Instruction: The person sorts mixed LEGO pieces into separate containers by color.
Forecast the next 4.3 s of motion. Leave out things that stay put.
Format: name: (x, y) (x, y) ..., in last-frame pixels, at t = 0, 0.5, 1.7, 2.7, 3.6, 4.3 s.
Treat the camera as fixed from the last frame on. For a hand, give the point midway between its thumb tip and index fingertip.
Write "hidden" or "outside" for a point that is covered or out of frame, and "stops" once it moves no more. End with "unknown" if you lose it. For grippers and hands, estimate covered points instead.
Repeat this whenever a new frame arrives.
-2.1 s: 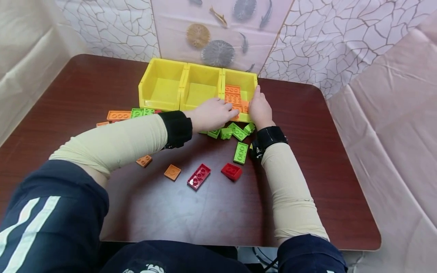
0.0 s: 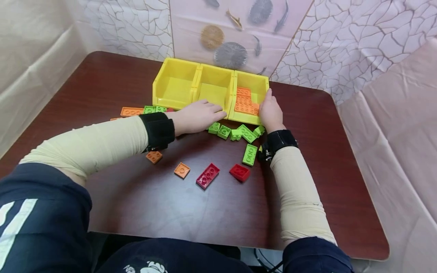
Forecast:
small square orange LEGO plate: (115, 119) hidden (119, 121) (128, 106) (248, 99) (248, 96)
left hand: (225, 117) (182, 116) (127, 124) (135, 113) (247, 97) (252, 91)

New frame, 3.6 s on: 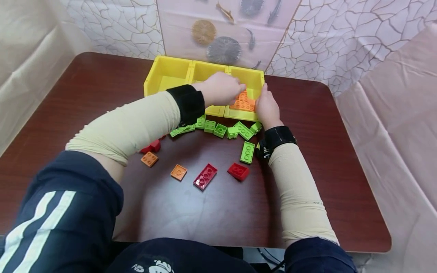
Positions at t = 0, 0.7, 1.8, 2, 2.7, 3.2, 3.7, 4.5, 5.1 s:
small square orange LEGO plate: (179, 172) (179, 172) (179, 172) (179, 172) (179, 172) (179, 172) (178, 172) (189, 154) (237, 110)
left hand: (241, 94) (247, 87) (242, 90) (239, 91) (212, 126) (190, 161) (184, 172) (195, 154) (241, 113)

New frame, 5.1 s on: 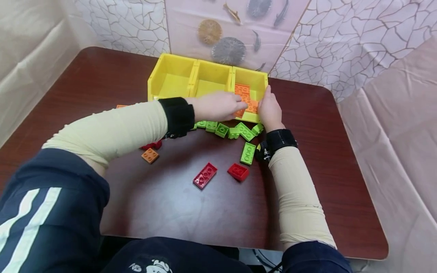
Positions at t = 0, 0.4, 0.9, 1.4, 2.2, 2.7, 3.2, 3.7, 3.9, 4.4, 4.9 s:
small square orange LEGO plate: (240, 111) (246, 98) (248, 95) (250, 94) (248, 94) (244, 93) hidden hidden hidden hidden hidden
small square orange LEGO plate: (122, 144) (122, 144) (122, 144) (122, 144) (122, 144) (122, 144) (122, 144) (120, 143) (121, 145) (128, 124) (206, 110)
left hand: (244, 113) (249, 98) (252, 92) (253, 93) (249, 93) (222, 115) (164, 123) (131, 145) (130, 147) (135, 132) (213, 112)

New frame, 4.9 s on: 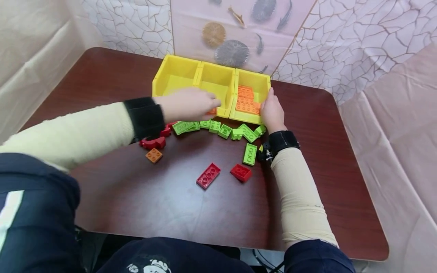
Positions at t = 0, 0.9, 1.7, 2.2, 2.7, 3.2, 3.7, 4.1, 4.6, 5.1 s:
small square orange LEGO plate: (212, 111) (248, 89) (247, 91) (247, 89) (247, 89) (247, 89) hidden hidden hidden hidden
small square orange LEGO plate: (154, 155) (154, 155) (154, 155) (154, 155) (154, 155) (154, 155) (155, 156) (156, 157) (166, 156) (209, 132)
left hand: (218, 114) (253, 82) (250, 85) (249, 84) (243, 95) (202, 122) (161, 156) (161, 159) (173, 157) (216, 132)

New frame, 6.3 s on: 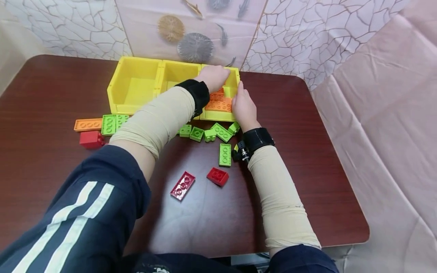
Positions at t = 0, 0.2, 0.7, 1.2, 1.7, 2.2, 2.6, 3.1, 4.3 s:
long orange LEGO plate: (88, 124) (88, 124) (88, 124) (88, 124) (88, 124) (88, 124) (87, 122) (86, 123) (187, 96)
left hand: (228, 80) (226, 81) (223, 86) (217, 86) (154, 80) (99, 112) (98, 123) (96, 126) (193, 97)

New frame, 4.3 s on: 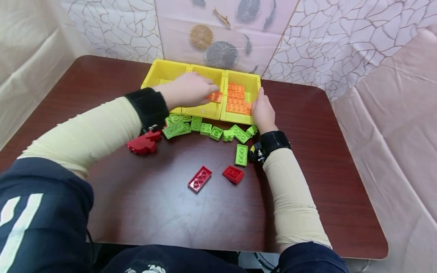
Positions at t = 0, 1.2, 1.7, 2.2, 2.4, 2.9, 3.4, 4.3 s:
long orange LEGO plate: (213, 97) (239, 99) stops
left hand: (218, 99) (244, 97) (237, 96) (158, 80) (150, 81) (153, 78) unknown
right hand: (262, 93) (263, 94) (263, 93) (262, 93) (262, 93) (263, 93) (261, 94) (243, 152)

